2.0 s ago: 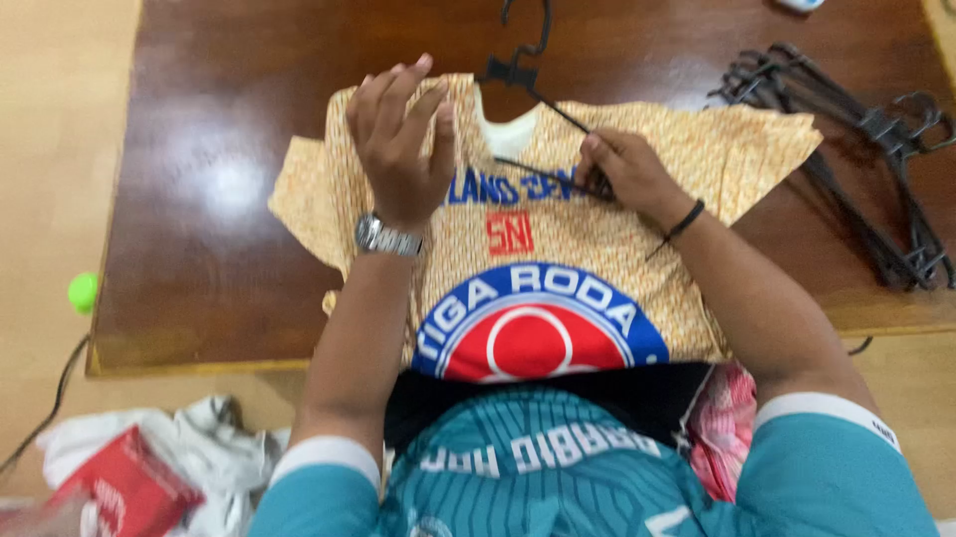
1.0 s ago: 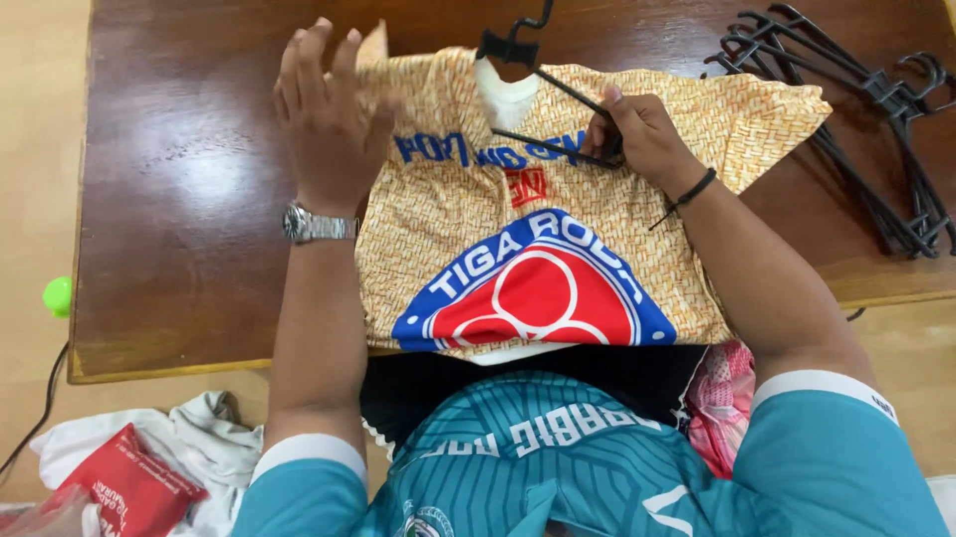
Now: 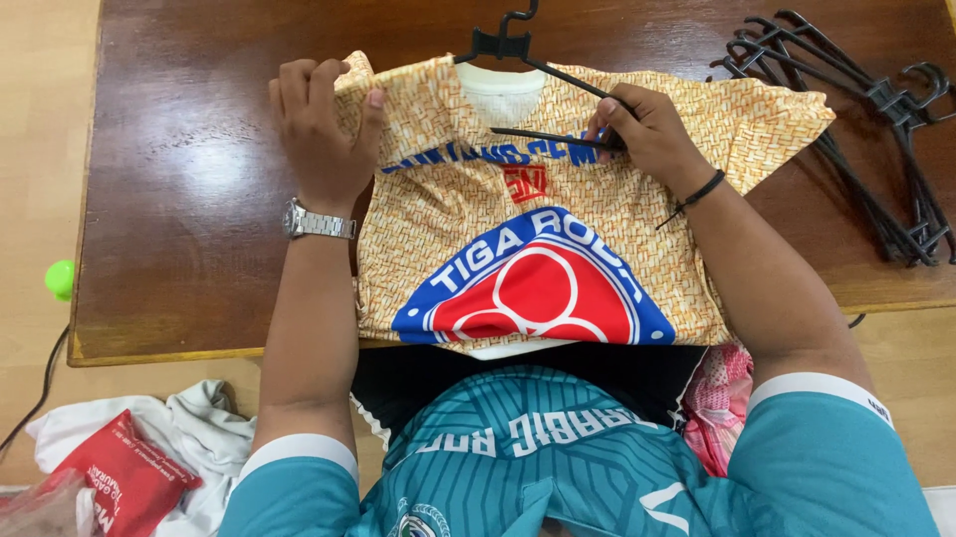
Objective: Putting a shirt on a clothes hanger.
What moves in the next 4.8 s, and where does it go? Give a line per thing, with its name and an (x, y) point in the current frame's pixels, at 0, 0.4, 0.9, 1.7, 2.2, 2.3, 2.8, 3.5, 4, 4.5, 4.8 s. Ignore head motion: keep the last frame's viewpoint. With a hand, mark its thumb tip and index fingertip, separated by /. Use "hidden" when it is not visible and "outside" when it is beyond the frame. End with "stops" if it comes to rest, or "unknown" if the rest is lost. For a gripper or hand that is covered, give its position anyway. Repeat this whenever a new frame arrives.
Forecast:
black plastic clothes hanger: (500, 52) (499, 54) (506, 51) (498, 67) (495, 75) (499, 79) (514, 108) (520, 80) (500, 102) (517, 68) (501, 103)
left hand: (374, 89)/(349, 76) (348, 87)/(345, 100) (358, 89)/(351, 100) (389, 100)/(379, 110) (402, 105)/(396, 111) (407, 106)/(402, 108) (439, 119)/(435, 99) (385, 97)/(363, 95) (448, 143)/(433, 109) (380, 100)/(357, 69) (449, 137)/(435, 111)
right hand: (599, 102)/(597, 125) (597, 106)/(589, 128) (606, 100)/(601, 130) (601, 105)/(594, 136) (598, 110)/(593, 139) (596, 117)/(597, 141) (577, 135)/(570, 147) (587, 124)/(580, 141) (578, 130)/(573, 140) (585, 117)/(577, 132) (580, 129)/(573, 145)

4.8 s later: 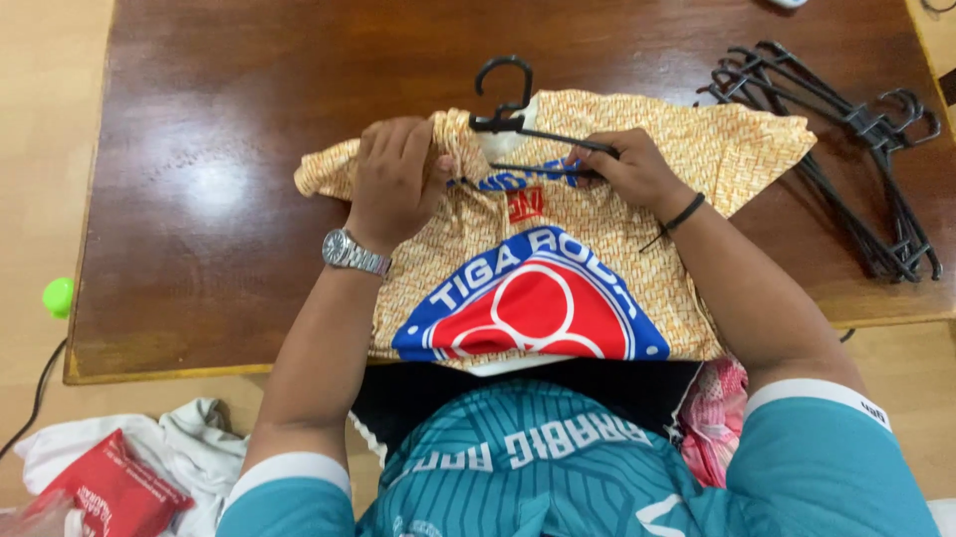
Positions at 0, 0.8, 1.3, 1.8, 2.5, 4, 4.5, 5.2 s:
black plastic clothes hanger: (499, 125) (494, 131) (511, 95) (507, 102) (497, 116) (494, 133) (506, 183) (517, 173)
left hand: (449, 158)/(436, 133) (434, 154)/(431, 160) (372, 111)/(352, 76) (402, 127)/(384, 126) (422, 129)/(420, 116) (417, 166)/(405, 166) (443, 159)/(453, 149) (375, 157)/(292, 62)
right hand: (575, 150)/(569, 165) (573, 154)/(565, 166) (582, 142)/(565, 155) (579, 143)/(565, 158) (572, 150)/(563, 168) (572, 151)/(559, 167) (556, 181)/(552, 162) (582, 174)/(563, 141)

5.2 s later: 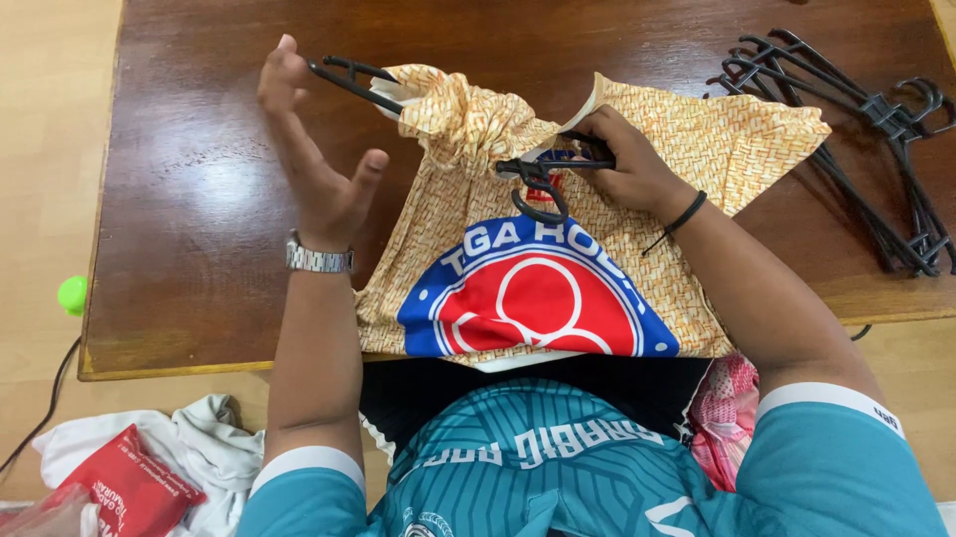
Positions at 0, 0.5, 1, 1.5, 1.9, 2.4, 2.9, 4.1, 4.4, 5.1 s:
black plastic clothes hanger: (523, 169) (510, 200) (501, 205) (503, 204) (504, 204) (506, 207) (505, 203) (507, 181) (511, 187) (518, 223)
left hand: (379, 153)/(296, 59) (461, 171)/(474, 109) (503, 169)/(459, 143) (480, 172)/(474, 150) (477, 172)/(475, 155) (480, 174)/(480, 157) (480, 168)/(480, 156) (496, 194)/(488, 129) (501, 196)/(482, 151) (509, 231)/(499, 182)
right hand: (589, 169)/(570, 136) (556, 172)/(556, 145) (562, 178)/(572, 143) (567, 179)/(576, 144) (566, 179)/(575, 145) (564, 176)/(574, 147) (554, 177)/(569, 144) (559, 166)/(556, 158) (597, 129)/(585, 117) (590, 150)/(579, 132)

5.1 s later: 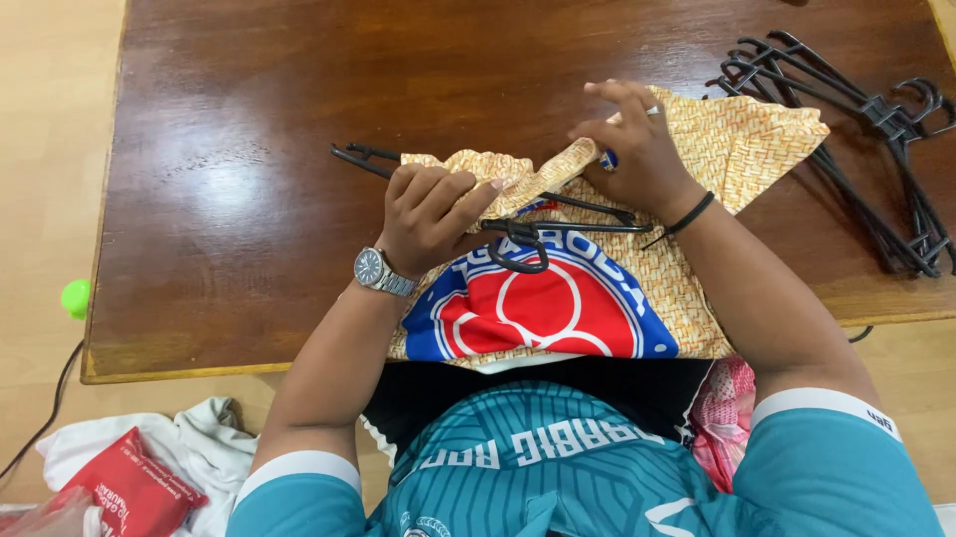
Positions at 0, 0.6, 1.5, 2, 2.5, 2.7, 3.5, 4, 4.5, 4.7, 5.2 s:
yellow patterned T-shirt with red and blue logo: (560, 242) (551, 238) (551, 236) (556, 232) (561, 238) (555, 244) (552, 251) (557, 242) (549, 253) (554, 245) (546, 255)
black plastic clothes hanger: (515, 227) (483, 181) (444, 137) (493, 106) (516, 141) (527, 153) (536, 173) (488, 134) (504, 170) (462, 149) (506, 175)
left hand: (506, 234)/(496, 185) (464, 193)/(442, 145) (435, 146)/(409, 120) (488, 114)/(462, 96) (508, 153)/(496, 135) (522, 162)/(507, 144) (534, 180)/(518, 156) (469, 145)/(462, 129) (542, 182)/(495, 156) (497, 159)/(453, 133) (536, 189)/(497, 167)
right hand: (588, 154)/(576, 135) (584, 163)/(583, 126) (604, 128)/(596, 132) (617, 110)/(610, 106) (602, 120)/(598, 125) (569, 177)/(568, 182) (561, 176)/(566, 160) (610, 128)/(611, 120) (558, 178)/(558, 160) (643, 136)/(633, 85) (552, 182)/(561, 158)

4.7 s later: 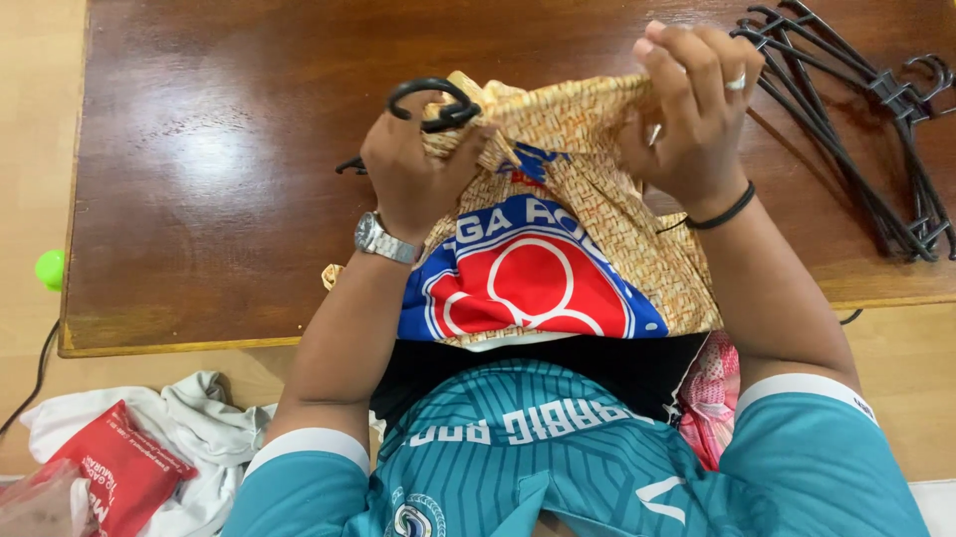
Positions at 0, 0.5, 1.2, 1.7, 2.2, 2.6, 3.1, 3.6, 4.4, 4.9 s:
yellow patterned T-shirt with red and blue logo: (550, 221) (541, 231) (541, 231) (545, 229) (537, 214) (538, 223) (535, 224) (518, 219) (522, 226) (522, 231)
black plastic clothes hanger: (456, 116) (501, 146) (508, 149) (491, 137) (438, 102) (482, 135) (481, 134) (433, 105) (449, 113) (469, 128)
left hand: (492, 128)/(445, 98) (532, 161)/(492, 137) (539, 165)/(497, 137) (519, 153)/(484, 126) (457, 108)/(426, 89) (504, 137)/(478, 116) (501, 142)/(468, 113) (451, 108)/(415, 82) (476, 113)/(436, 89) (488, 141)/(456, 103)
right hand: (647, 106)/(640, 49) (550, 154)/(561, 129) (554, 153)/(566, 142) (558, 143)/(579, 134) (624, 112)/(705, 1) (553, 159)/(539, 145) (538, 172)/(530, 155) (611, 119)/(621, 28) (582, 140)/(608, 86) (585, 128)/(592, 119)

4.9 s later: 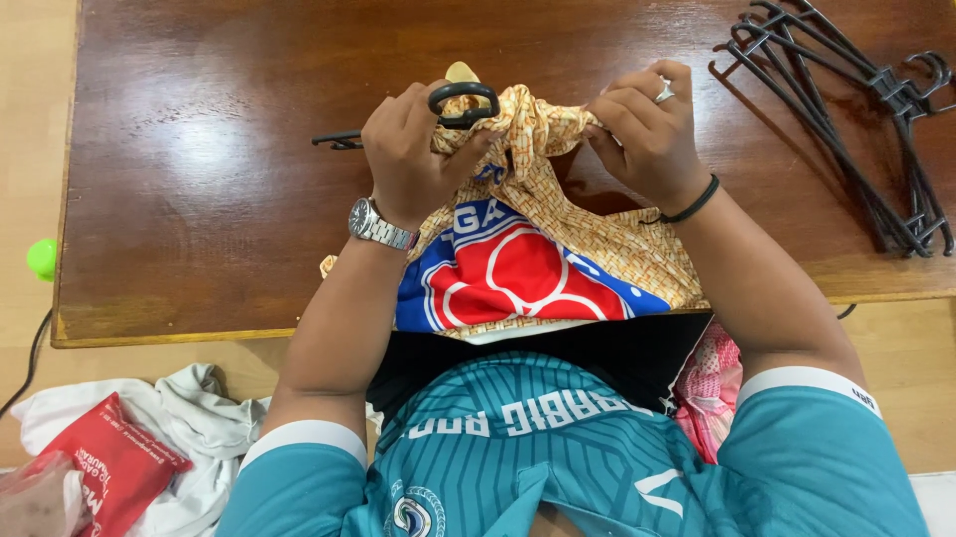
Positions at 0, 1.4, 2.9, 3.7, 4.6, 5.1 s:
left hand: (491, 133)/(458, 94) (508, 127)/(465, 117) stops
right hand: (588, 121)/(594, 113) (568, 135)/(592, 147) stops

